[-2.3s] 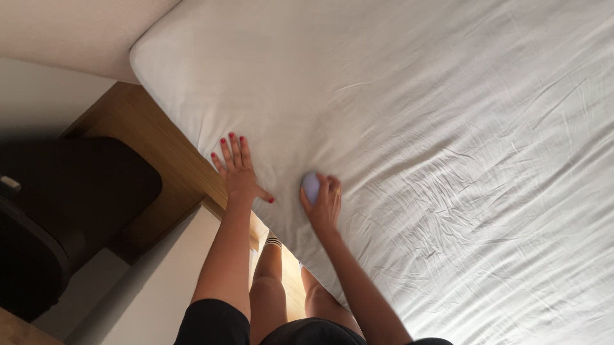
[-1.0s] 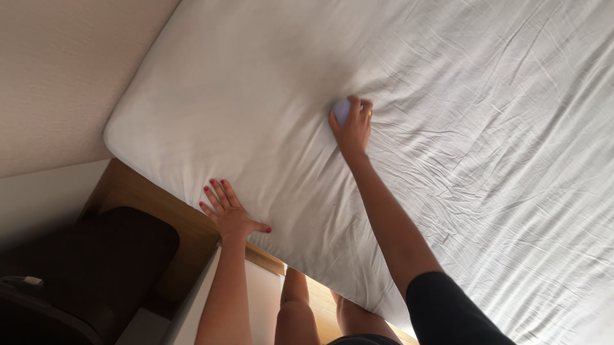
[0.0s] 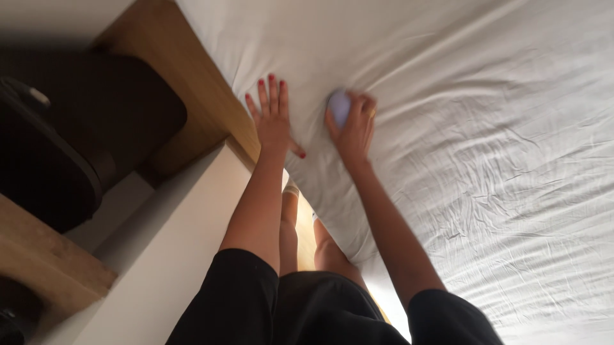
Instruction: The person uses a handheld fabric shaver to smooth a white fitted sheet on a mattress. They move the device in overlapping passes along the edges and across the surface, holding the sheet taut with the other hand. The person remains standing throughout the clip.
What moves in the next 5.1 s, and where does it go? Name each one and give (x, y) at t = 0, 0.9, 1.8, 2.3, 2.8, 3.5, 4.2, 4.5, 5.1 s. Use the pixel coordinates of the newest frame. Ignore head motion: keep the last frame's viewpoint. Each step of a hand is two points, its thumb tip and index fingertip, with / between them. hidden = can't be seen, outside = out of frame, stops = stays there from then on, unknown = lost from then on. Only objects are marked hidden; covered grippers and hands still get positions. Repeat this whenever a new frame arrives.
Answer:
lavender fabric shaver: (342, 114) outside outside outside (389, 7) outside (305, 54) outside outside
right hand: (327, 111)/(350, 93) outside outside outside outside outside (288, 59)/(305, 24) outside (219, 4)/outside

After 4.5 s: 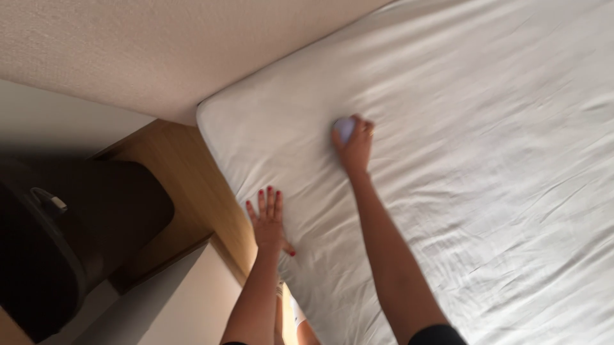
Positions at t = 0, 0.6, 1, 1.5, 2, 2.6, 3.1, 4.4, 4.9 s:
lavender fabric shaver: (346, 134) (245, 140) (267, 138) (385, 104) (384, 105) (348, 150) (265, 154) (268, 202) (224, 134)
left hand: (291, 253)/(279, 192) (287, 253)/(276, 198) (290, 254)/(278, 193) (333, 151)/(331, 154) (343, 92)/(341, 92) (201, 191)/(200, 193) (268, 208)/(233, 176) (264, 216)/(223, 181) (280, 238)/(238, 195)
right hand: (335, 132)/(353, 117) (233, 144)/(244, 121) (257, 144)/(265, 119) (373, 102)/(394, 87) (370, 103)/(391, 88) (335, 146)/(356, 130) (252, 158)/(265, 133) (259, 210)/(265, 184) (215, 145)/(215, 116)

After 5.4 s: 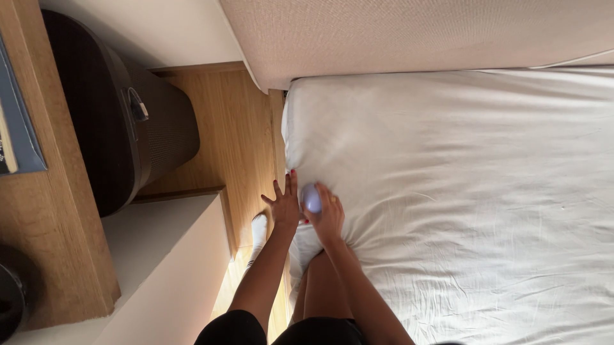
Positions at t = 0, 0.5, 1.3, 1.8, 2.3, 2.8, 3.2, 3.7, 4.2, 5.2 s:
lavender fabric shaver: (314, 202) (320, 141) (339, 127) (327, 172) (406, 106) (382, 118) (441, 106) (363, 113) (389, 111) (437, 88)
left hand: (301, 214)/(293, 173) (308, 221)/(293, 174) (308, 221)/(293, 173) (315, 216)/(296, 166) (349, 145)/(318, 92) (349, 152)/(310, 92) stops
right hand: (302, 204)/(316, 185) (308, 143)/(325, 125) (327, 130)/(343, 109) (316, 176)/(330, 156) (392, 104)/(418, 91) (370, 114)/(394, 106) (428, 98)/(454, 96) (350, 112)/(371, 98) (376, 106)/(402, 99) (421, 86)/(454, 82)

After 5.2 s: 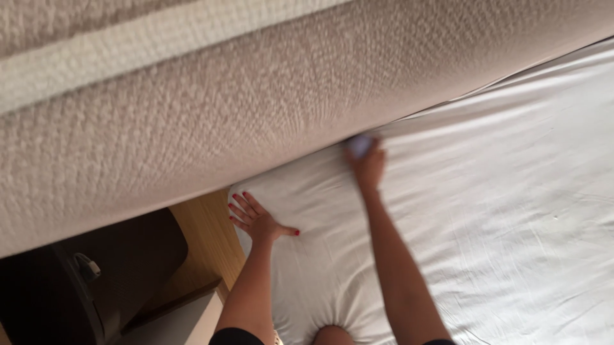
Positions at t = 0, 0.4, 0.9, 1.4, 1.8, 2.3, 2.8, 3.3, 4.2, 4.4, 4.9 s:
lavender fabric shaver: (361, 149) (338, 157) (320, 172) (434, 161) (373, 190) (430, 179) (429, 176) (409, 175) (423, 182) (415, 177) (405, 177)
left hand: (299, 235)/(243, 194) (299, 234)/(242, 194) (297, 234)/(241, 193) (295, 231)/(239, 192) (360, 197)/(346, 159) (367, 211)/(370, 146) (367, 212)/(370, 148) stops
right hand: (345, 152)/(375, 139) (320, 158)/(347, 148) (305, 175)/(328, 159) (422, 154)/(448, 156) (363, 187)/(386, 177) (436, 160)/(447, 169) (439, 155)/(438, 163) (410, 155)/(416, 158) (427, 160)/(431, 164) (415, 154)/(421, 158) (401, 155)/(410, 157)

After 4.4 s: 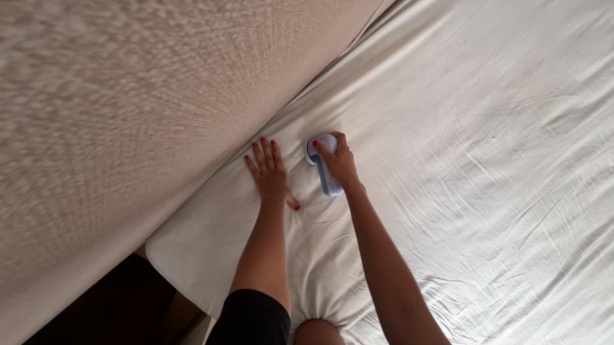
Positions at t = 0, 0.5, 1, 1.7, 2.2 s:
lavender fabric shaver: (325, 163) (314, 166) (337, 175) stops
left hand: (296, 211)/(272, 143) (295, 212)/(273, 144) (299, 211)/(271, 144) (279, 164)/(278, 166) (281, 169)/(277, 164)
right hand: (312, 141)/(327, 136) (298, 146)/(316, 139) (348, 158)/(344, 153) (349, 156)/(340, 157) (350, 156)/(337, 153)

